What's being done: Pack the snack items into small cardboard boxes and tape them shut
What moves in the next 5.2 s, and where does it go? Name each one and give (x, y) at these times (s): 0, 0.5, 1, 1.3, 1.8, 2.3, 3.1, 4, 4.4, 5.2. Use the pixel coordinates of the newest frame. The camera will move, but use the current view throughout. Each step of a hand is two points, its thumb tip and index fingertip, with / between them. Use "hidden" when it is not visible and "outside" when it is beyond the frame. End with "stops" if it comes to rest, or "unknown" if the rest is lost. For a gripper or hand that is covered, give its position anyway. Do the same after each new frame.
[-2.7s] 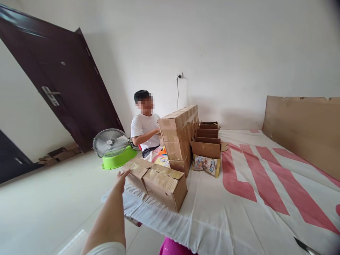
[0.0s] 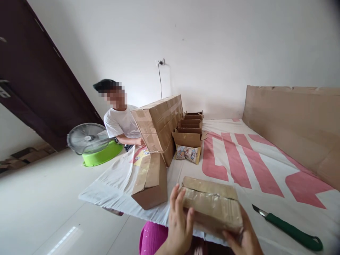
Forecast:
small cardboard box with heavily taped top: (211, 208) (232, 205) (233, 206) (229, 206) (231, 205) (230, 202) (235, 212) (240, 203) (243, 203) (230, 204)
green utility knife: (290, 229) (291, 231) (242, 190) (215, 195) (248, 197) (309, 199) (288, 226) (304, 231) (311, 233) (311, 233)
small green and white drink carton: hidden hidden hidden hidden hidden hidden (220, 208) (221, 206) (227, 207) (225, 203)
small white and blue sticker: hidden hidden hidden hidden hidden hidden (194, 206) (199, 198) (193, 196) (202, 228)
left hand: (190, 208)/(187, 191) (204, 217)/(208, 207) (206, 218)/(208, 208) (206, 219)/(208, 209) (206, 217)/(208, 209) (204, 216)/(206, 205) (207, 231)/(215, 231) (205, 239)/(210, 228) (199, 196)/(197, 189) (204, 230)/(202, 235)
right hand: (228, 228)/(237, 205) (293, 233)/(291, 224) (257, 200)/(247, 185) (230, 196)/(218, 189) (259, 199)/(250, 192) (327, 208)/(316, 200) (274, 224)/(263, 210) (271, 227)/(272, 214) (269, 229)/(271, 215) outside/(262, 242)

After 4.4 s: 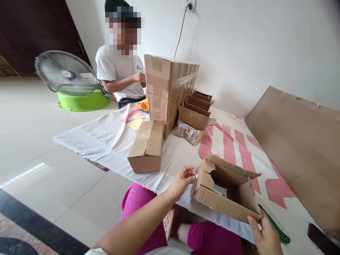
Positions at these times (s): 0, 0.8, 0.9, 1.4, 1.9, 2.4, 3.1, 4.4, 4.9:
small cardboard box with heavily taped top: (227, 190) (228, 191) (228, 191) (228, 191) (228, 191) (225, 189) (220, 188) (209, 178) (189, 157)
small green and white drink carton: (219, 191) (219, 188) (219, 188) (219, 188) (219, 188) (219, 188) (219, 188) (246, 166) (231, 207)
small white and blue sticker: (196, 176) (212, 214) (225, 239) (316, 243) outside outside stops
left hand: (197, 176)/(194, 169) (209, 212)/(209, 217) (219, 238)/(225, 250) (217, 235)/(216, 240) (214, 191)/(224, 192) (209, 181)/(206, 170) (208, 181)/(203, 160) (198, 174)/(197, 175) (202, 195)/(211, 193)
right hand: (249, 216)/(251, 206) (254, 250)/(260, 232) outside/(239, 237) (312, 234)/(307, 236) (315, 244)/(327, 246) (234, 203)/(229, 186) (224, 196)/(230, 172) (251, 178)/(252, 161) (237, 216)/(236, 202)

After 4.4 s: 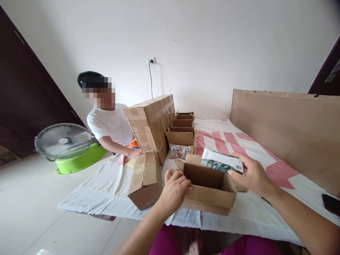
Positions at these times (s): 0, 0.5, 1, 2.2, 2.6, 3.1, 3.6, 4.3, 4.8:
small cardboard box with heavily taped top: (206, 186) (183, 174) (183, 174) (185, 177) (187, 172) (185, 170) (179, 157) (178, 156) (180, 150)
small green and white drink carton: (222, 162) (239, 207) (244, 110) (196, 201) (196, 201) (199, 200) (196, 201) (181, 174) (178, 166)
left hand: (191, 186)/(192, 187) (202, 205)/(209, 200) (228, 117)/(224, 103) (184, 185)/(184, 185) (182, 168)/(186, 167) (191, 191)/(191, 185) (180, 175)/(179, 168) (177, 179)/(182, 170) (179, 166)/(182, 162)
right hand: (229, 170)/(227, 156) (246, 214)/(242, 201) (255, 111)/(253, 103) (203, 199)/(202, 187) (204, 202)/(203, 189) (204, 202)/(203, 189) (203, 202)/(202, 189) (206, 198)/(204, 189) (205, 198)/(203, 192)

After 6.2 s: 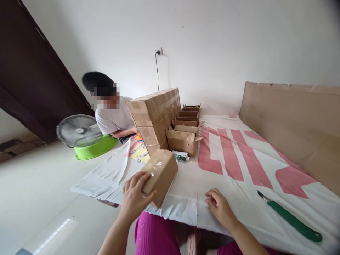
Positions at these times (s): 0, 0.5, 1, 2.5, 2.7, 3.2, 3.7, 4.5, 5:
small cardboard box with lightly taped top: (158, 176) (211, 199) (210, 196) (209, 197) (209, 197) (207, 197) (209, 199) (207, 201) (207, 203)
green utility knife: (292, 219) (274, 206) (256, 181) (284, 190) (280, 211) (287, 224) stops
left hand: (152, 187)/(150, 175) (195, 220)/(203, 203) (194, 211)/(202, 205) (193, 212)/(201, 204) (194, 212)/(201, 204) (191, 179)/(199, 176) (190, 184)/(199, 180) (190, 186)/(199, 182) (192, 186)/(201, 183)
right hand: (208, 198)/(206, 197) (273, 206)/(275, 200) (269, 191)/(264, 178) (289, 200)/(282, 187) (278, 212)/(275, 205) (257, 178)/(255, 169) (214, 173)/(210, 176) (214, 175)/(212, 181) (215, 178)/(216, 185)

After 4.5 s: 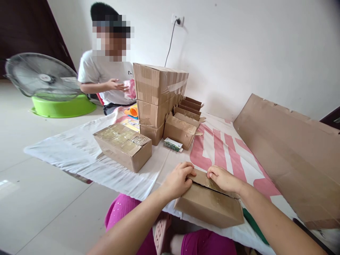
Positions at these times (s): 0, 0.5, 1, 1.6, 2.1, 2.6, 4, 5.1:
small cardboard box with lightly taped top: (209, 200) (211, 203) (211, 201) (211, 201) (215, 208) (220, 209) (221, 205) (219, 206)
left hand: (186, 179)/(196, 177) (188, 180)/(198, 179) (188, 179)/(198, 178) (189, 180)/(197, 179) (191, 184)/(201, 183) (193, 185)/(203, 186) (194, 183)/(202, 185) (197, 182)/(201, 183)
right hand: (210, 174)/(208, 179) (213, 177)/(213, 184) (208, 180)/(211, 183) (217, 184)/(209, 188) (230, 201)/(226, 208) (238, 207)/(236, 212) (253, 195)/(248, 200) unknown

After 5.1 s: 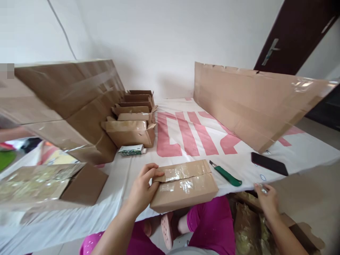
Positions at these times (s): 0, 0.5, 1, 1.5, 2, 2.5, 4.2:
small cardboard box with lightly taped top: (184, 186) (187, 180) (180, 196) (186, 190) (185, 189) (189, 184) (152, 175)
red snack packet: hidden hidden (182, 192) (179, 189) (180, 188) (182, 187) (215, 184)
left hand: (155, 179)/(162, 176) (157, 160)/(151, 167) (155, 166)/(151, 169) (166, 199)/(156, 184) (160, 208)/(156, 189) (163, 208)/(160, 207) (117, 193)/(118, 192)

